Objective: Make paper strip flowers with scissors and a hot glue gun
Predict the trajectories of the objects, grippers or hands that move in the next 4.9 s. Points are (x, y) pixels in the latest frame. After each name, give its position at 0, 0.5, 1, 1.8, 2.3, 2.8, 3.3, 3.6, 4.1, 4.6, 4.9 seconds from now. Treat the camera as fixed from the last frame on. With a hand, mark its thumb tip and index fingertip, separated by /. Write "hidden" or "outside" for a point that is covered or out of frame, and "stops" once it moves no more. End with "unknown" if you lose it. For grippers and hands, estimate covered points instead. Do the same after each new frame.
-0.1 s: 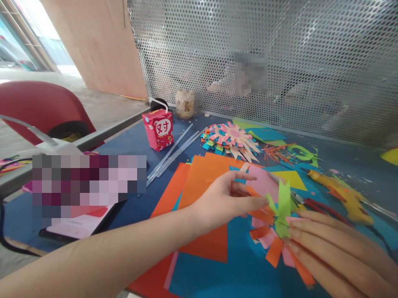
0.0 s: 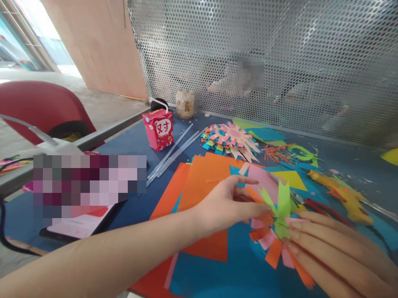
paper rosette with blue centre and green tails: (281, 228) (279, 232) (286, 231) (285, 200) (286, 199) (286, 199) (304, 190) (306, 189) (289, 194) (290, 194) (297, 190)
left hand: (272, 209)/(259, 186) (272, 221)/(264, 189) (267, 195)/(262, 188) (252, 174)/(265, 188) (265, 188)/(265, 179) (264, 195)/(261, 179) (254, 182)/(252, 180) (257, 192)/(250, 179) (261, 200)/(257, 184) (256, 197)/(255, 186) (248, 191)/(249, 181)

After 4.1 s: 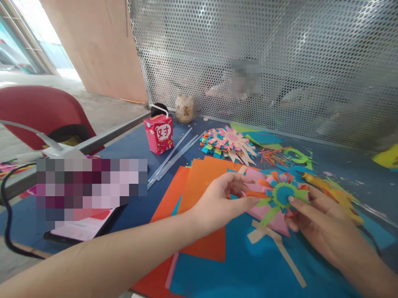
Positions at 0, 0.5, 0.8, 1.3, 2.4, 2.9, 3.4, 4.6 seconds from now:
paper rosette with blue centre and green tails: (283, 195) (284, 195) (291, 192) (276, 213) (262, 204) (259, 205) (258, 204) (256, 202)
yellow hot glue gun: (335, 192) (335, 192) (335, 192) (335, 192) (335, 192) hidden hidden (318, 182)
left hand: (257, 201)/(253, 186) (253, 199)/(252, 189) (245, 193)/(246, 184) (257, 211)/(253, 186) (254, 199)/(242, 175) (252, 198)/(243, 180) (252, 197)/(243, 181) (248, 195)/(242, 180)
right hand: (285, 198)/(291, 195) (288, 198)/(294, 195) (293, 195)/(301, 194) (296, 236)/(279, 234) (294, 213)/(300, 199) unknown

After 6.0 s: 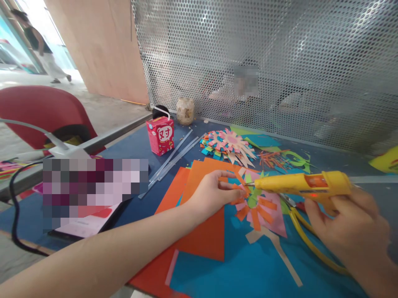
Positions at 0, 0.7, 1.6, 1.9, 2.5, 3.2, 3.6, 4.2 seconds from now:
paper rosette with blue centre and green tails: (253, 201) (247, 193) (248, 193) (249, 193) (265, 190) (284, 187) (289, 189) (293, 191)
yellow hot glue gun: (313, 185) (314, 186) (331, 190) (339, 197) stops
left hand: (244, 192)/(237, 178) (239, 185)/(231, 175) (243, 182)/(230, 172) (245, 184)/(231, 174) (236, 177)/(234, 168) (247, 203)/(263, 174) (250, 206)/(266, 176) (245, 202)/(260, 174)
right hand: (312, 196)/(325, 213) (311, 193)/(324, 203) (311, 178)/(323, 177) (259, 214)/(262, 209) unknown

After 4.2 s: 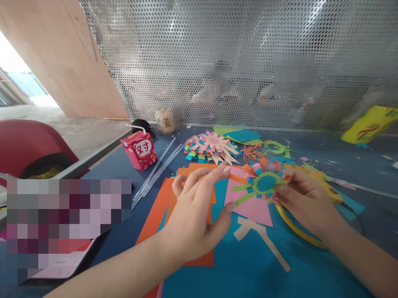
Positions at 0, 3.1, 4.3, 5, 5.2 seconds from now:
paper rosette with blue centre and green tails: (266, 183) (269, 212) (261, 201) (254, 191) (251, 192)
left hand: (223, 203)/(229, 174) (235, 211)/(244, 201) (232, 206)/(231, 194) (222, 187)/(214, 164) (222, 184)/(211, 165)
right hand: (278, 187)/(279, 181) (284, 211)/(282, 206) (271, 203)/(277, 207) (264, 198)/(269, 198) (263, 199)/(267, 199)

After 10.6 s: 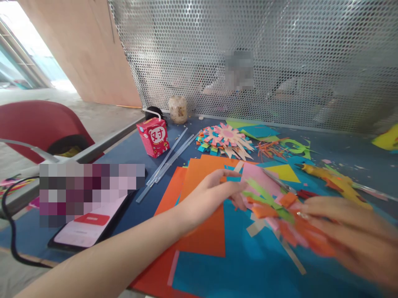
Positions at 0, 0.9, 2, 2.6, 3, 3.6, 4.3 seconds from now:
paper rosette with blue centre and green tails: (283, 215) (267, 189) (262, 200) (262, 202) (261, 199) (262, 196) (262, 205)
left hand: (248, 184)/(243, 177) (248, 187)/(237, 169) (263, 211)/(245, 177) (261, 205)/(244, 177) (256, 203)/(239, 174) (258, 198)/(251, 180) (251, 183)/(251, 174)
right hand: (309, 229)/(299, 225) (281, 192)/(281, 191) (275, 198)/(268, 184) (275, 196)/(274, 189) (270, 198)/(271, 186) (269, 197)/(263, 189) (271, 199)/(265, 184)

